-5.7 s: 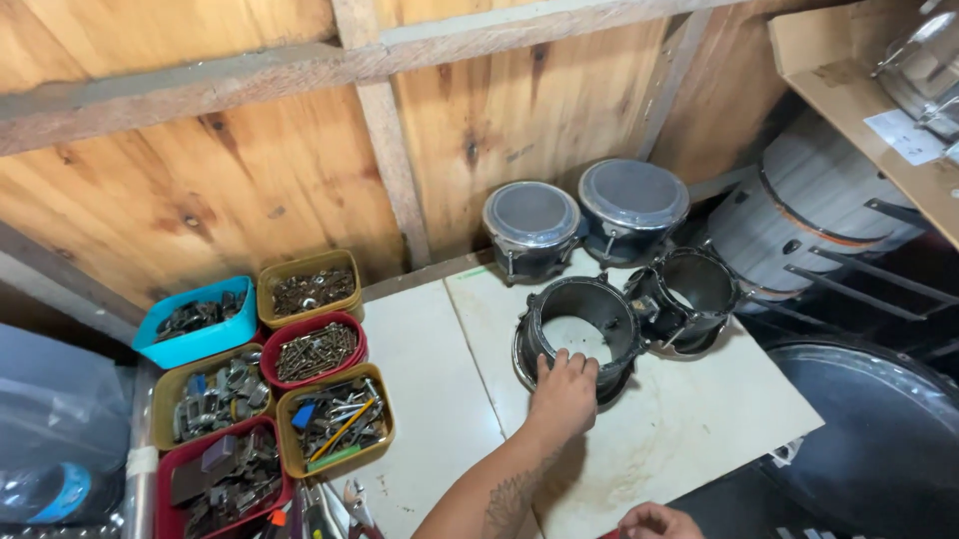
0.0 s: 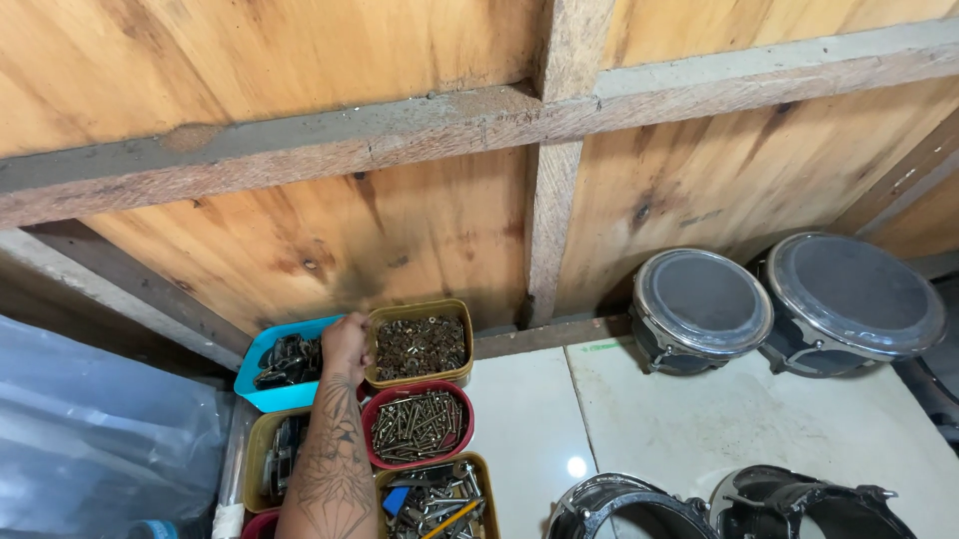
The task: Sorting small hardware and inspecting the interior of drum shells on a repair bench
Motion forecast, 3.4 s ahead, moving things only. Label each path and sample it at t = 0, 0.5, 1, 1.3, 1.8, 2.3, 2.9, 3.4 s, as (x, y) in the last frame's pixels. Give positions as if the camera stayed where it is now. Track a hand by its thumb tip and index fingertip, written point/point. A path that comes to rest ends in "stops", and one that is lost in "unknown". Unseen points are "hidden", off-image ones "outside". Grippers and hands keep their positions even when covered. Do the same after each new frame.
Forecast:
smaller black open drum shell: (817, 512) (817, 512) outside outside outside outside outside outside
small metal washer: hidden hidden (414, 346) (551, 451) hidden hidden hidden hidden
left hand: (368, 320)/(368, 327) (389, 346)/(394, 351) (406, 334)/(406, 337) (558, 450)/(561, 452) outside outside outside outside

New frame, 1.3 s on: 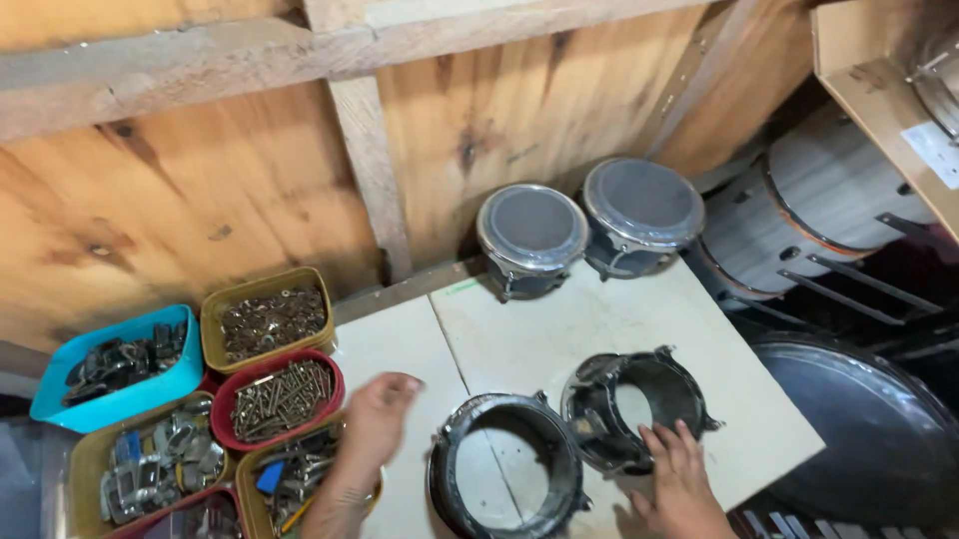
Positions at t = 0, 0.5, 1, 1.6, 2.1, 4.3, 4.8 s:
smaller black open drum shell: (641, 407) (707, 448) (720, 459) (684, 456) (692, 457) hidden hidden
left hand: (415, 385)/(418, 386) (552, 446)/(552, 447) (554, 450)/(555, 455) (534, 460)/(550, 439) (546, 450)/(557, 441) (313, 388)/(325, 383) (311, 385)/(316, 382)
right hand: (634, 498)/(645, 429) (646, 508)/(654, 428) (660, 509)/(654, 433) (649, 504)/(652, 428) (649, 509)/(651, 429) unknown

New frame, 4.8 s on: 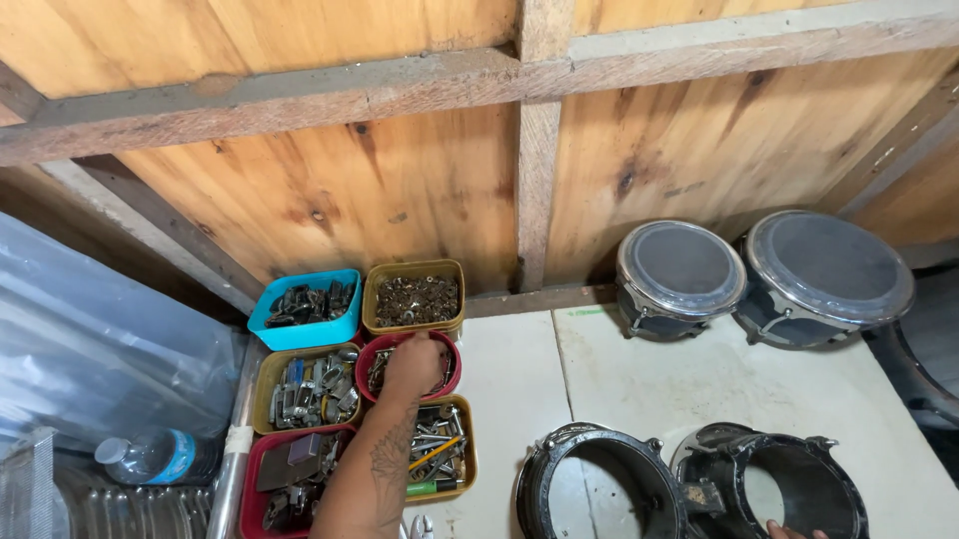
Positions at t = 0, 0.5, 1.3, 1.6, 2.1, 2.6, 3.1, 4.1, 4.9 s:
smaller black open drum shell: hidden (776, 492) (785, 496) (784, 498) (789, 496) (785, 495) (786, 496) (782, 495) (794, 508)
left hand: (437, 361)/(441, 360) (437, 363)/(440, 361) (454, 365)/(448, 360) (451, 363)/(449, 357) (452, 359)/(449, 360) (445, 367)/(457, 358) (439, 365)/(458, 356) (435, 371)/(441, 368) (655, 505)/(661, 495)

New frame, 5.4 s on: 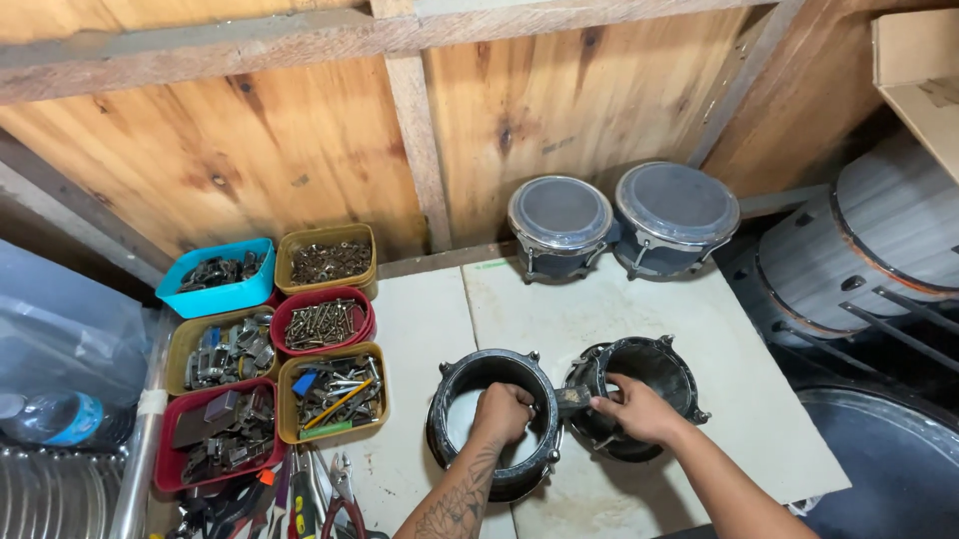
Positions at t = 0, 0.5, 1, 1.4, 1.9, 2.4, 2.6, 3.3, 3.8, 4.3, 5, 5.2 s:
left hand: (533, 415)/(535, 402) (536, 416)/(537, 403) (535, 407)/(540, 399) (530, 416)/(534, 401) (522, 408)/(535, 405) (532, 412)/(538, 404) (538, 401)/(539, 415) (539, 413)/(542, 406) (539, 402)/(537, 417) (539, 409)/(539, 409) (537, 415)/(529, 424) (536, 416)/(529, 425)

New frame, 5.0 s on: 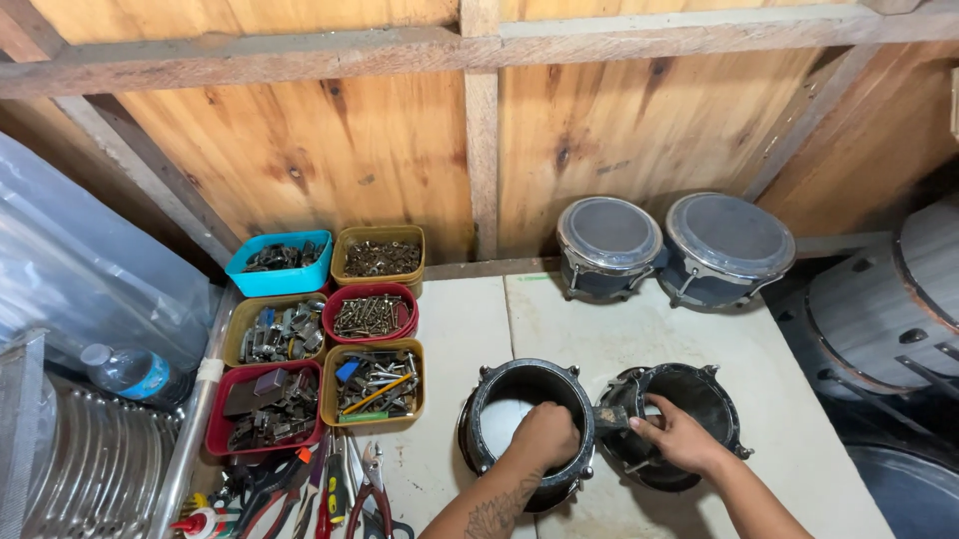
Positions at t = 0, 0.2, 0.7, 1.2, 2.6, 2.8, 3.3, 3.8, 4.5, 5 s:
yellow pencil: (376, 394) (376, 394) (376, 394) (376, 394) (376, 394) (376, 394) (376, 394) (376, 394) (384, 413) hidden
left hand: (571, 430)/(561, 439) (570, 431)/(561, 439) (570, 422)/(562, 438) (571, 426)/(566, 434) (573, 428)/(570, 436) (574, 429)/(568, 436) (549, 411)/(544, 397) (356, 395)/(372, 375) (362, 421)/(372, 408) (391, 413)/(397, 414)

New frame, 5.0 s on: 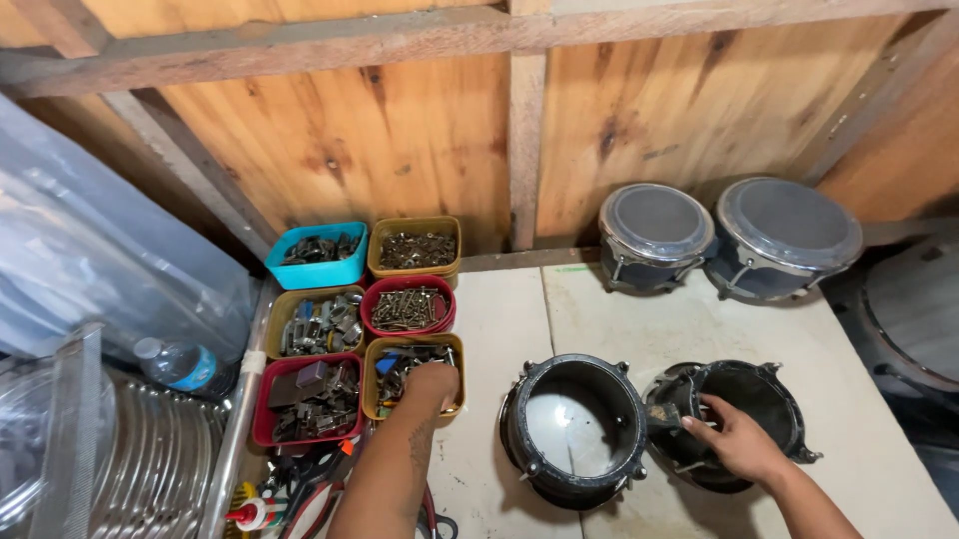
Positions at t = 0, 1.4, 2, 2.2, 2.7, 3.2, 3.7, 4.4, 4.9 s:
smaller black open drum shell: (731, 422) (733, 422) (734, 424) (734, 423) (734, 426) (735, 427) (750, 432) (736, 424) (735, 424)
small metal wrench: hidden hidden hidden hidden (434, 368) (421, 341) (622, 400) (422, 384) hidden
yellow pencil: hidden (423, 417) (423, 417) (423, 417) (423, 417) (423, 417) (423, 417) (423, 417) (431, 363)
left hand: (433, 405)/(438, 406) (400, 336)/(396, 335) (418, 400)/(428, 401) (407, 398)/(426, 397) (419, 350)/(420, 355) (399, 328)/(401, 329) (597, 376)/(601, 374) (411, 379)/(408, 372) (402, 402)/(414, 381)
right hand: (685, 419)/(694, 397) (686, 417)/(696, 398) (687, 418)/(697, 398) (687, 418)/(698, 397) (685, 419)/(696, 397) (689, 411)/(701, 395) (673, 419)/(661, 395) (721, 435)/(711, 428) (726, 436)/(712, 431)

